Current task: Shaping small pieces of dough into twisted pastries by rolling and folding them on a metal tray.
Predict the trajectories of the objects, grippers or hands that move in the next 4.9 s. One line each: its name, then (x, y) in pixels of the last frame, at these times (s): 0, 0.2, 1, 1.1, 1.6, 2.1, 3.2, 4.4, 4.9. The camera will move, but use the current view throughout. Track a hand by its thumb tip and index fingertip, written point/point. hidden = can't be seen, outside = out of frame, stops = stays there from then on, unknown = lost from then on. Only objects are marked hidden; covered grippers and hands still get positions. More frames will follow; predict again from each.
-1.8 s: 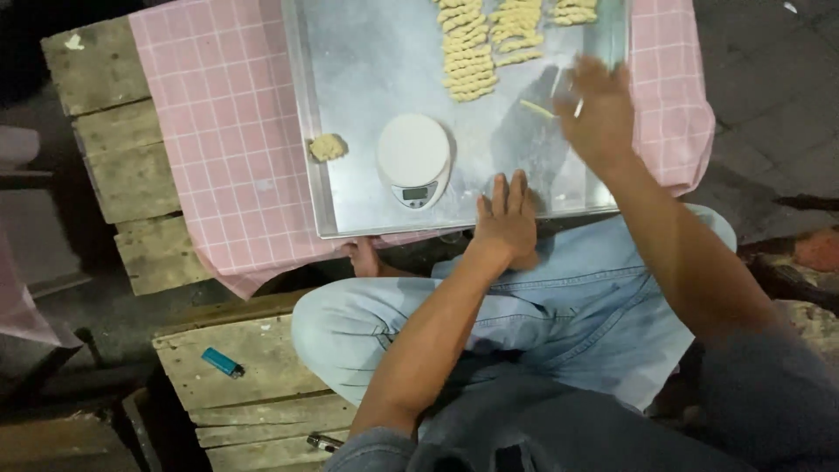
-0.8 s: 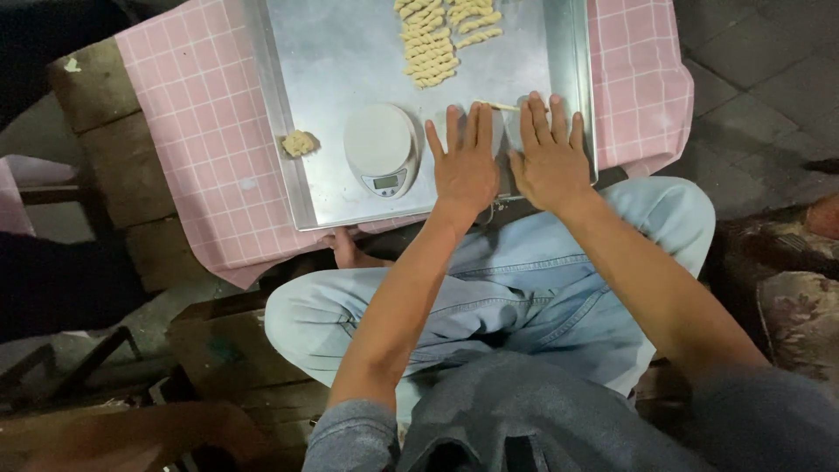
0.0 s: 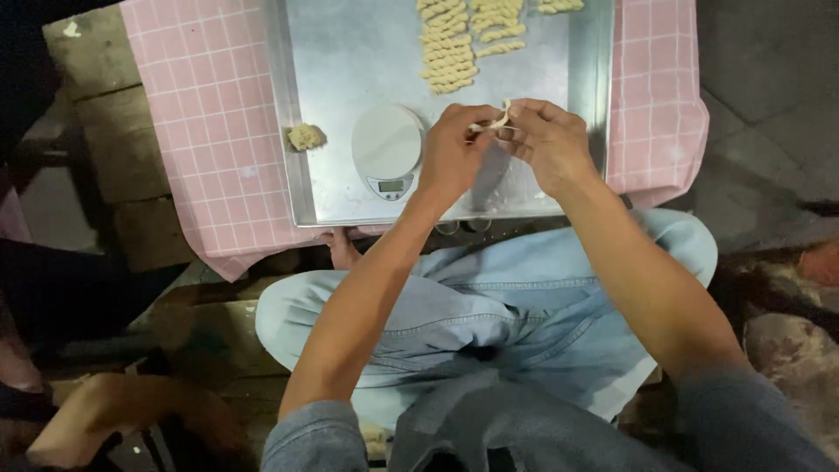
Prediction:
small strip of yellow dough: (498, 122) (484, 107) (485, 76) (483, 77) (477, 72) (474, 73) (472, 73) (476, 79) (480, 83)
left hand: (490, 131)/(497, 114) (470, 114)/(467, 94) (465, 70)/(466, 83) (464, 74)/(465, 77) (466, 73)/(464, 69) (465, 74)/(462, 67) (456, 68)/(455, 65) (446, 74)/(446, 61) (443, 76)/(440, 65)
right hand: (511, 108)/(513, 106) (494, 96)/(496, 92) (475, 79)/(477, 72) (475, 78)/(477, 72) (478, 71)/(476, 73) (474, 74)/(475, 64) (470, 76)/(467, 59) (485, 77)/(485, 64) (491, 74)/(495, 59)

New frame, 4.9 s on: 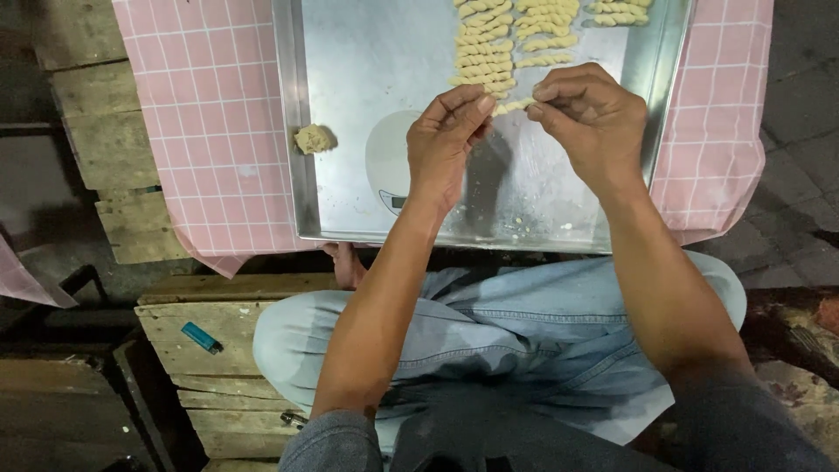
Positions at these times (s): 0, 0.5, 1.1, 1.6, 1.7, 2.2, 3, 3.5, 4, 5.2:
small strip of yellow dough: (513, 106) (587, 74) (633, 61) stops
lump of yellow dough: (312, 139) (312, 139) (312, 139) (390, 173) (407, 181) (502, 222) (387, 174) (313, 198) (317, 210) (317, 210)
small piece of yellow dough: hidden hidden hidden hidden hidden hidden (539, 186) (424, 197) (501, 218) (518, 221)
left hand: (482, 108)/(478, 91) (478, 102)/(482, 92) (471, 103)/(469, 84) (334, 166)/(335, 148) (333, 169)/(333, 153) (504, 201)/(496, 176) (398, 172)/(395, 140) (374, 182)/(370, 156) (488, 198)/(494, 181) (524, 197)/(526, 187)
right hand: (537, 112)/(545, 99) (597, 93)/(607, 68) (603, 84)/(599, 58) (571, 183)/(561, 167) (556, 209)/(547, 194) (514, 215)/(521, 189) (543, 197)/(542, 176) (469, 207)/(463, 178) (539, 206)/(533, 194) (524, 206)/(530, 202)

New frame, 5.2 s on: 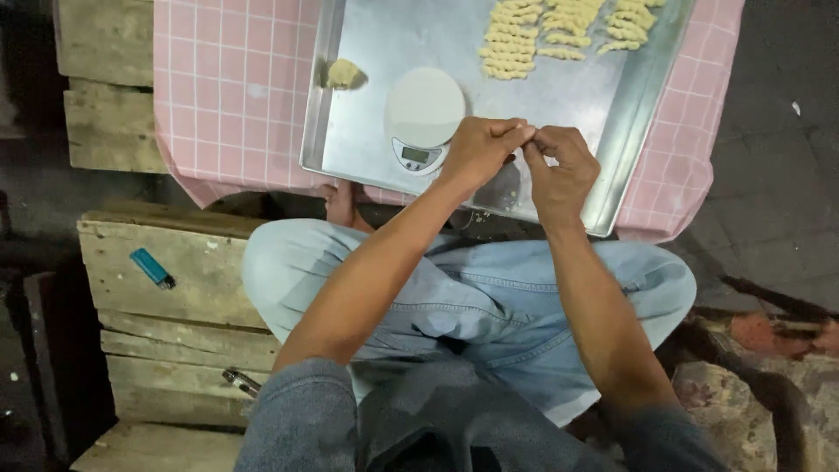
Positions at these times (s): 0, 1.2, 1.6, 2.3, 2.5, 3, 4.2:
left hand: (526, 133)/(525, 133) (389, 114)/(400, 73) (363, 125)/(358, 118) (547, 164)/(538, 140) (534, 129)/(515, 123) (528, 132)/(552, 128) (504, 198)/(505, 182)
right hand: (524, 144)/(531, 138) (521, 141)/(522, 136) (527, 133)/(526, 133) (574, 130)/(529, 135) (574, 138)/(566, 117) (545, 177)/(573, 124) (531, 186)/(543, 152)

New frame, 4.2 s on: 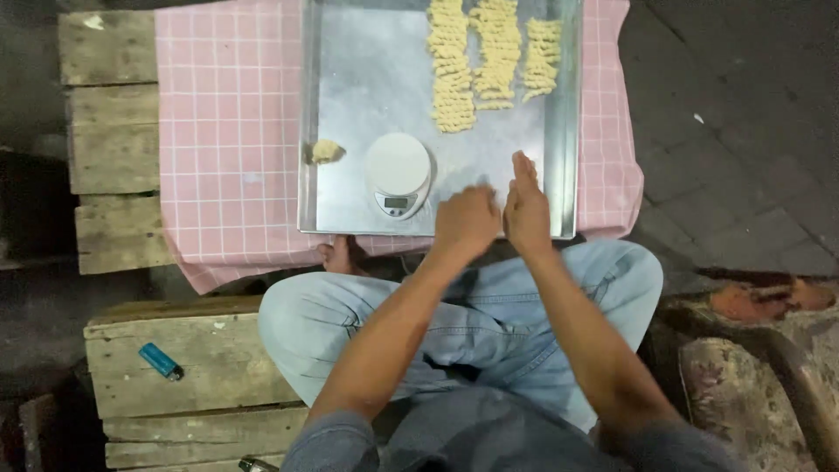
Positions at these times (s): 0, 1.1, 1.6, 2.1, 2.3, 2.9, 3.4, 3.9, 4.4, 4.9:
left hand: (491, 206)/(488, 192) (493, 229)/(489, 192) (496, 230)/(487, 191) (511, 232)/(488, 188) (512, 233)/(490, 188) (517, 235)/(494, 191) (518, 234)/(490, 194) (518, 233)/(492, 194) (506, 159)/(504, 123) (491, 199)/(481, 157)
right hand: (512, 188)/(515, 158) (482, 98)/(515, 67) (484, 149)/(512, 114) (478, 78)/(500, 58) (472, 126)/(504, 90) (470, 121)/(504, 85) (475, 128)/(510, 91) (484, 95)/(508, 67) (508, 149)/(523, 116) (504, 188)/(523, 156)

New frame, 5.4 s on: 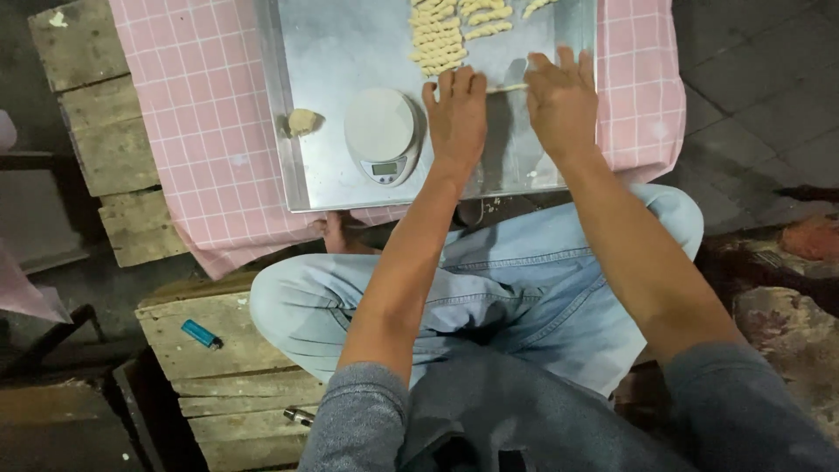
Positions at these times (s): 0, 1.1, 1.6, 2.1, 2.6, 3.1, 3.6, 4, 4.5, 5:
small piece of yellow dough: (507, 88) (493, 107) (506, 110) (490, 84) (460, 59) (458, 48) (460, 46) (458, 37) stops
left hand: (478, 99)/(480, 81) (450, 131)/(446, 87) (498, 121)/(498, 119) (488, 102)/(481, 89) (459, 66)/(457, 69) (453, 59)/(451, 49) (461, 48)/(451, 58) (465, 46)/(456, 49) (456, 51)/(452, 47) (444, 45)/(429, 38)
right hand: (536, 90)/(528, 80) (524, 137)/(534, 90) (516, 108)/(518, 105) (497, 75)/(499, 71) (465, 57)/(472, 48) (461, 57)/(466, 49) (467, 45)/(470, 45) (465, 37)/(470, 41) (469, 41)/(472, 43) (458, 52)/(461, 31)

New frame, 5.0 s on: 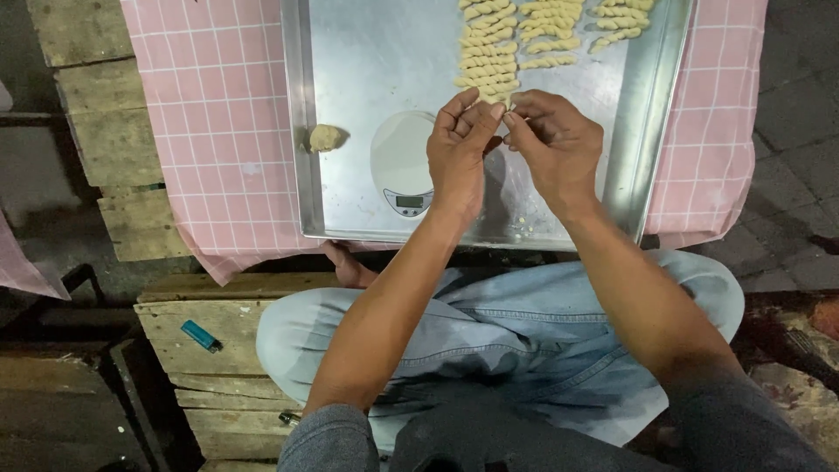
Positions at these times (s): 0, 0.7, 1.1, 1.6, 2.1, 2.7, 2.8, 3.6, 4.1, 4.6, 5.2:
small piece of yellow dough: (506, 108) (508, 103) (506, 103) (497, 105) (497, 108) (497, 104) (500, 103) (522, 146) (560, 110) stops
left hand: (494, 113)/(476, 91) (501, 99)/(507, 102) (498, 102)/(495, 99) (488, 109)/(481, 97) (481, 105)/(471, 82) (478, 98)/(477, 73) (476, 97)/(481, 80) (500, 130)/(494, 121) (484, 130)/(487, 111) (477, 119)/(476, 98) (329, 151)/(325, 146)
right hand: (509, 122)/(516, 99) (513, 114)/(519, 96) (509, 116)/(512, 96) (502, 132)/(504, 95) (503, 131)/(508, 95) (508, 129)/(509, 102) (516, 124)/(519, 106) (541, 154)/(547, 141) (568, 176)/(566, 155) (546, 166)/(538, 149) (532, 164)/(532, 136)

